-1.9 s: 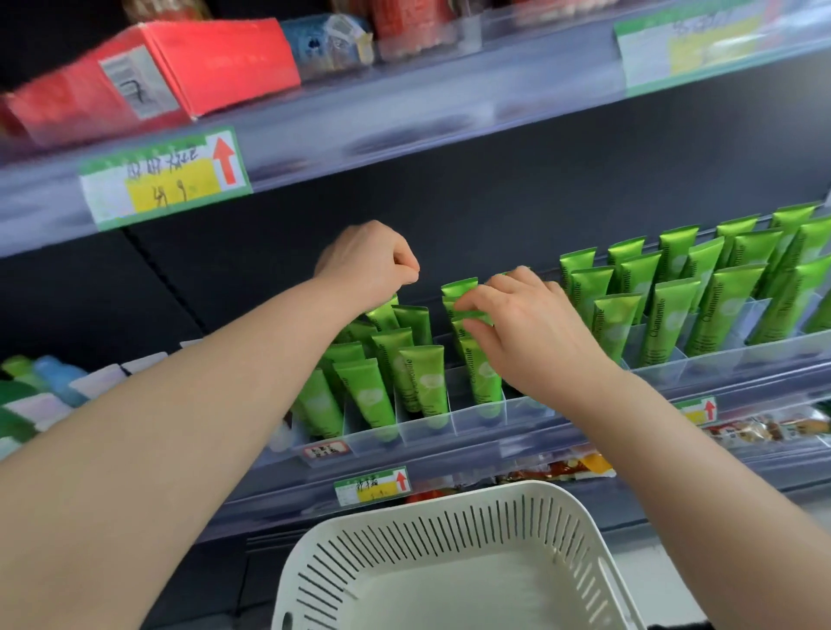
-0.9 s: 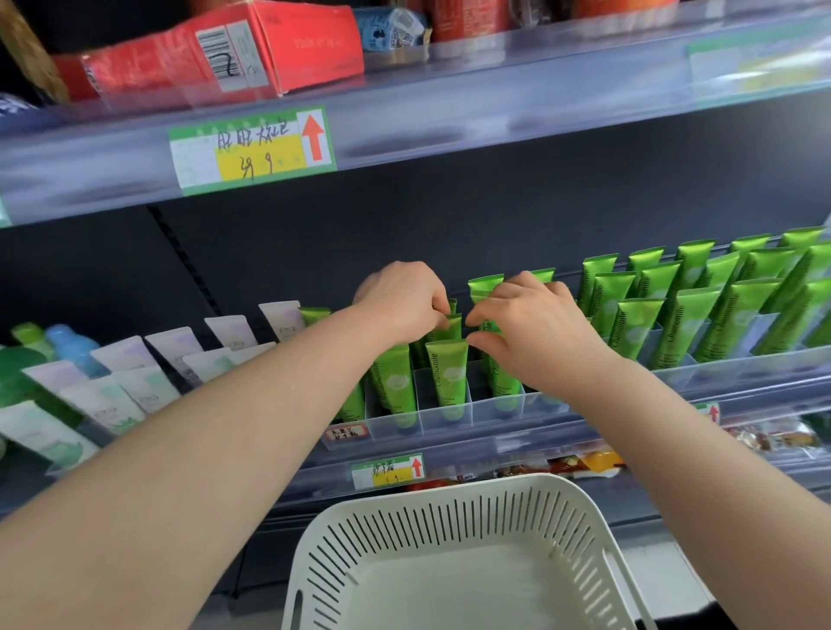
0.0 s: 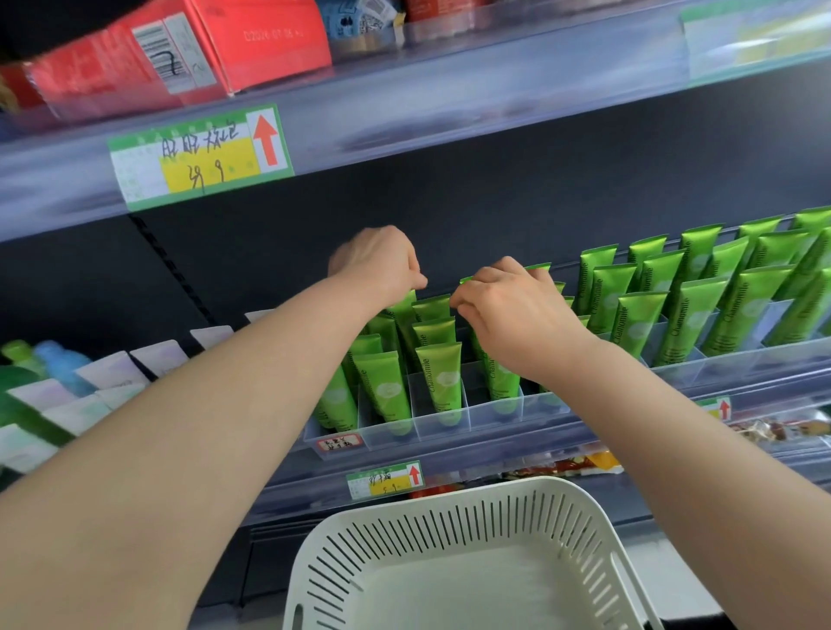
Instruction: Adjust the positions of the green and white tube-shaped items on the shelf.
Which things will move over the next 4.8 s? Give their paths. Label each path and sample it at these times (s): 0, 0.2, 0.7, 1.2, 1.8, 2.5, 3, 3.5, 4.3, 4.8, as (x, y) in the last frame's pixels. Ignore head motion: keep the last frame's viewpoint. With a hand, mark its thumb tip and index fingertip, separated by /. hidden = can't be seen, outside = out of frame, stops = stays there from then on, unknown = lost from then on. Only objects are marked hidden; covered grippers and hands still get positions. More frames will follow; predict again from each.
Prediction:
green tube: (384, 387) (384, 387) (384, 387) (384, 387) (384, 387) (384, 387) (384, 387) (382, 394) (365, 405) (365, 405)
green tube: (404, 312) (405, 311) (432, 294) (425, 295) (430, 294) (439, 296) hidden hidden hidden hidden
green tube: (366, 346) (366, 346) (366, 346) (366, 346) (366, 346) (366, 346) (366, 346) (362, 366) (375, 344) (375, 344)
left hand: (424, 276)/(416, 275) (403, 294)/(397, 284) (425, 274)/(428, 274) (418, 275)/(420, 271) (429, 306)/(427, 299) (433, 283)/(437, 279) (367, 296)/(370, 295) (362, 340)/(363, 334) (365, 306)/(368, 298) (362, 293)/(363, 290)
right hand: (466, 300)/(453, 299) (463, 294)/(450, 294) (483, 302)/(455, 290) (462, 290)/(442, 288) (466, 288)/(440, 283) (460, 295)/(449, 292) (388, 326)/(382, 318) (379, 350)/(375, 350) (387, 338)/(390, 317) (378, 334)/(394, 309)

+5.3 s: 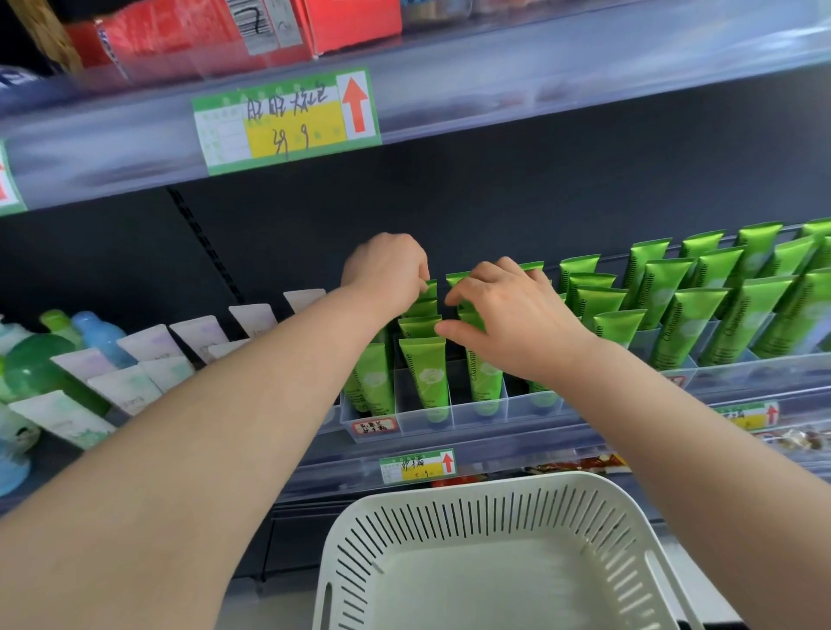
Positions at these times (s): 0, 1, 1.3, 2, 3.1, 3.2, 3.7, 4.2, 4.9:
green tube: (355, 387) (327, 372) (344, 344) (361, 337) stops
left hand: (423, 278)/(426, 276) (334, 332)/(337, 326) (348, 318)/(348, 319) (338, 294)/(347, 287) (356, 289)/(361, 276) (353, 293)/(358, 276) (332, 395)/(346, 370) (227, 474)/(224, 444) (199, 466)/(212, 432)
right hand: (434, 320)/(447, 295) (372, 343)/(359, 346) (365, 348)/(370, 336) (367, 348)/(377, 318) (381, 383)/(394, 320) (384, 385)/(396, 315) (405, 496)/(406, 407) (294, 507)/(298, 430) (284, 473)/(301, 419)

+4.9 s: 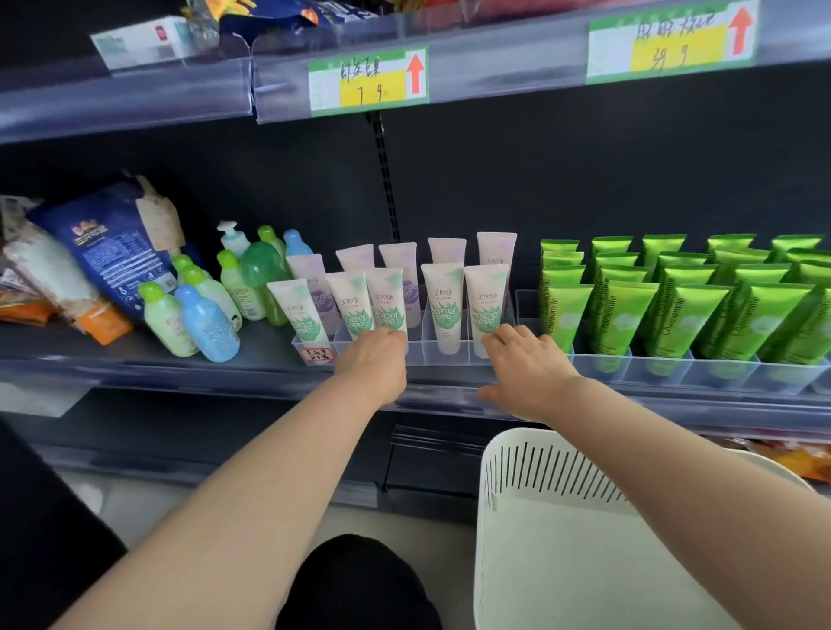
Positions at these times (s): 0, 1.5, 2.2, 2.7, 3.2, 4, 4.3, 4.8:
pale tube with purple print: (496, 252) (498, 268) (491, 271) (495, 269) hidden hidden (498, 261) (498, 261)
pale tube with purple print: (447, 252) (453, 268) (451, 267) (458, 267) hidden hidden hidden hidden
pale tube with purple print: (403, 273) (403, 273) (403, 273) (403, 273) (403, 270) (410, 277) (410, 302) (410, 302)
pale tube with purple print: (313, 279) (313, 279) (313, 279) (313, 279) (313, 279) (313, 279) (312, 286) (329, 271)
left hand: (390, 365)/(398, 342) (440, 245)/(455, 243) (439, 252)/(449, 252) (448, 243)/(453, 238) (356, 256)/(367, 244) (340, 245)/(344, 230) (298, 263)/(312, 256) (312, 244)/(328, 243)
right hand: (472, 383)/(484, 343) (515, 240)/(504, 234) (502, 244)/(495, 243) (506, 245)/(499, 235) (410, 250)/(412, 246) (401, 241)/(404, 237) (360, 245)/(355, 241) (361, 241)/(351, 241)

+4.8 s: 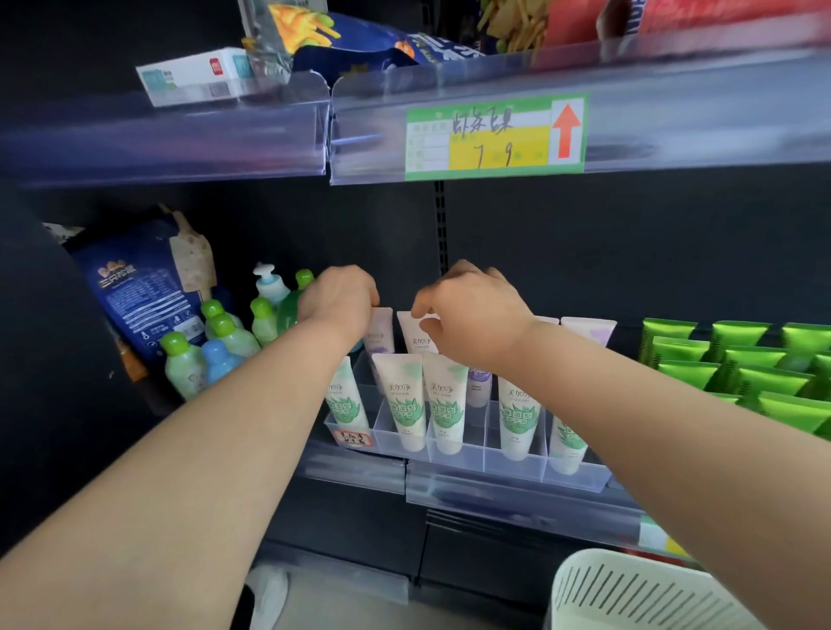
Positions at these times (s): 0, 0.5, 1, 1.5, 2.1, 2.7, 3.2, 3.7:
white tube with green print: (345, 396) (345, 396) (345, 396) (345, 396) (345, 396) (338, 426) (356, 408) (358, 409)
white tube with green print: (447, 401) (447, 401) (447, 401) (447, 401) (452, 408) (467, 430) stops
white tube with green print: (518, 417) (518, 417) (530, 420) (530, 451) stops
white tube with green print: (567, 443) (567, 443) (610, 440) (604, 491) stops
pale tube with purple print: (479, 386) (482, 364) (536, 342) (536, 342) hidden hidden hidden hidden
left hand: (360, 302)/(377, 300) (475, 331)/(476, 322) (514, 370)/(512, 368) (481, 353)/(491, 341) (390, 359)/(401, 356) (361, 354)/(378, 330) (335, 357)/(347, 354) (364, 336)/(384, 313)
right hand: (425, 311)/(410, 307) (534, 327)/(526, 310) (593, 369)/(590, 360) (536, 363)/(540, 353) (448, 358)/(455, 363) (434, 359)/(447, 352) (435, 358)/(438, 346) (445, 358)/(448, 336)

